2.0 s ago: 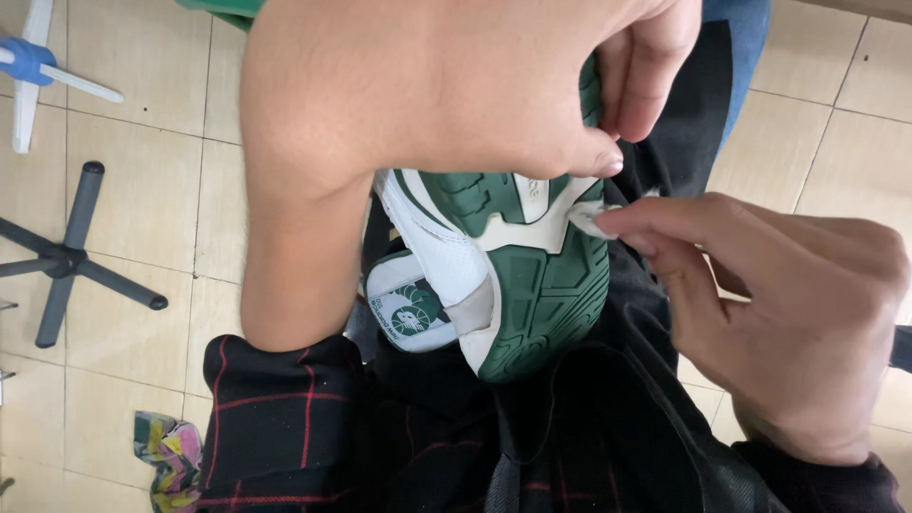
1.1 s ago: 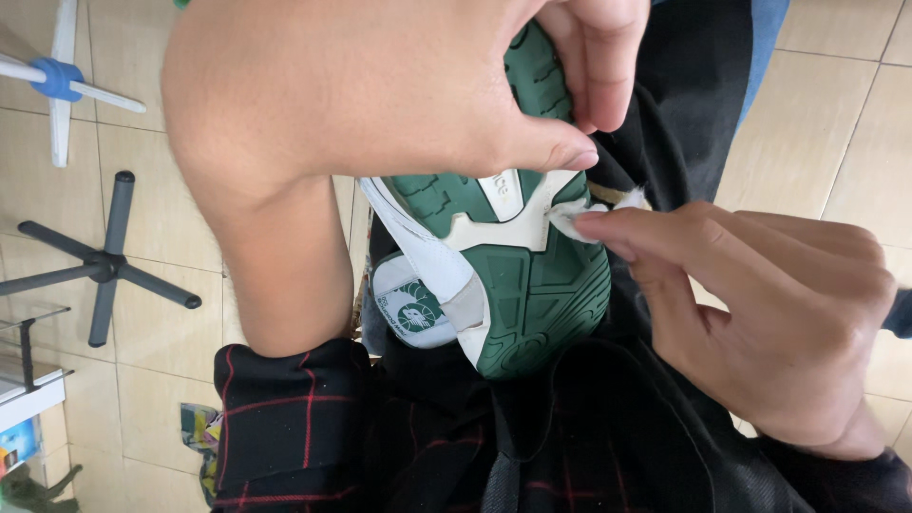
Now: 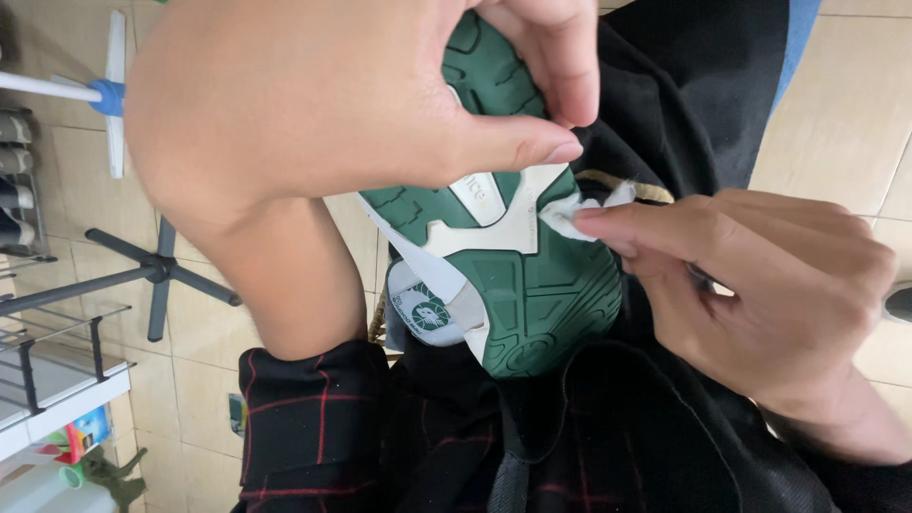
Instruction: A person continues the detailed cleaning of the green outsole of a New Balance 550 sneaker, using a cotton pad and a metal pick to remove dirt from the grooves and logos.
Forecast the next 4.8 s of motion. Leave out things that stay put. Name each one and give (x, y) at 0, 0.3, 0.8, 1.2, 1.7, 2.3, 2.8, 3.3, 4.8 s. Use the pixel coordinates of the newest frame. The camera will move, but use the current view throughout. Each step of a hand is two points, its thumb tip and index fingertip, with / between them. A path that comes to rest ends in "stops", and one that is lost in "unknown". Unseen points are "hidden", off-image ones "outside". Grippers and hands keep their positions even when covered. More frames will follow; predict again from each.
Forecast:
green and white sneaker: (502, 228) (505, 234) (514, 235) (532, 223) (501, 267) (494, 265) (497, 251) (495, 236) (525, 240)
white cotton pad: (570, 217) (574, 215) (583, 230) (673, 212) (679, 181) (698, 168) (769, 97) (707, 98) (596, 227)
thin metal pick: hidden hidden hidden hidden hidden hidden (788, 130) (721, 105) hidden
left hand: (550, 171)/(554, 149) (529, 139)/(536, 116) (472, 115)/(479, 96) (497, 120)/(514, 85) (585, 213)/(652, 149) (692, 204)/(661, 148) (739, 215)/(695, 143) (660, 124)/(682, 98) (534, 92)/(530, 68)
right hand: (634, 190)/(593, 215) (667, 206)/(595, 219) (681, 262)/(599, 234) (712, 195)/(726, 189) (702, 189)/(706, 148) (715, 179)/(728, 123) (763, 119)/(786, 136) (745, 103)/(746, 102) (663, 186)/(619, 224)

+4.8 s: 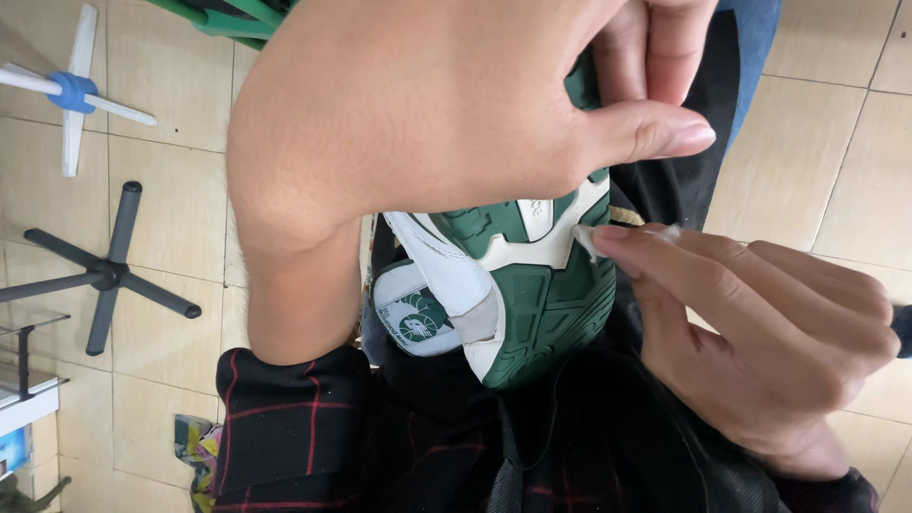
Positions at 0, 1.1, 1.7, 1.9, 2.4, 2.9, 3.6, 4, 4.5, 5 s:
green and white sneaker: (513, 254) (508, 255) (509, 249) (512, 253) (506, 248) (506, 245) (509, 266) (508, 272) stops
white cotton pad: (589, 239) (578, 231) (573, 230) (611, 221) (572, 215) (590, 221) (612, 209) (580, 236) stops
thin metal pick: hidden hidden hidden (705, 259) (694, 260) (682, 260) (715, 253) (702, 257) (686, 263) hidden
left hand: (528, 118)/(526, 96) (480, 161)/(485, 141) (474, 162)/(483, 139) (478, 164)/(489, 139) (473, 167)/(487, 140) (469, 165)/(487, 135) (460, 173)/(482, 140) (458, 178)/(484, 144) (457, 173)/(487, 136) (452, 183)/(487, 144)
right hand: (647, 206)/(611, 236) (614, 210)/(595, 225) (637, 205)/(591, 228) (659, 202)/(639, 207) (652, 201)/(587, 222) (637, 210)/(618, 209) (667, 206)/(634, 198) (661, 210)/(607, 233) (641, 215)/(609, 223) (653, 212)/(607, 229)

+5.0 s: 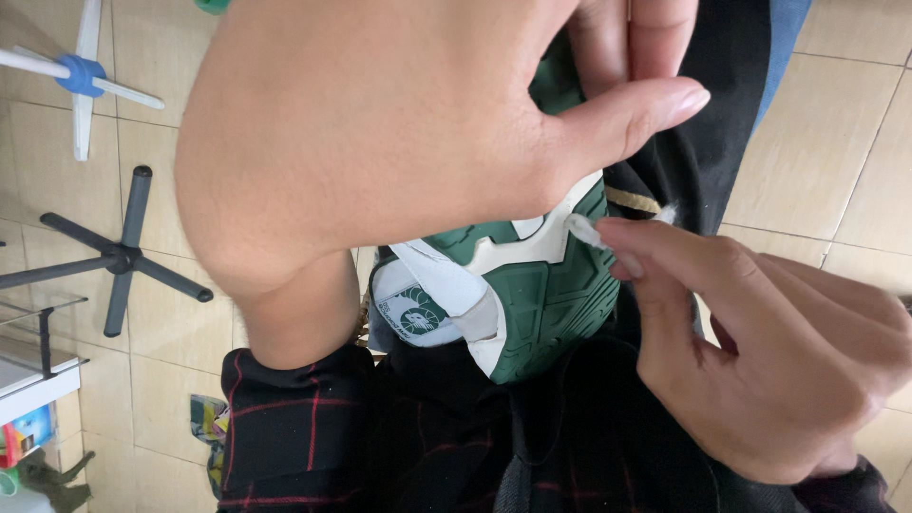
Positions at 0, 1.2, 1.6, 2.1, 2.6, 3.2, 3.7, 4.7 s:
green and white sneaker: (513, 268) (519, 288) (516, 284) (519, 288) (515, 275) (517, 269) (494, 284) (502, 331)
white cotton pad: (586, 231) (599, 239) (578, 238) (611, 239) (575, 230) (635, 220) (592, 250) (647, 250)
left hand: (459, 170)/(495, 130) (458, 163)/(503, 119) (460, 154)/(511, 108) (460, 155)/(516, 107) (463, 142)/(529, 92) (452, 133)/(529, 81) (432, 185)/(662, 59) (364, 184)/(614, 78)
right hand: (672, 206)/(621, 224) (676, 254)/(639, 203) (644, 232)/(603, 231) (698, 342)/(713, 340) (671, 220)/(598, 230) (661, 205)/(656, 207) (655, 261)/(607, 232) (665, 253)/(587, 253)

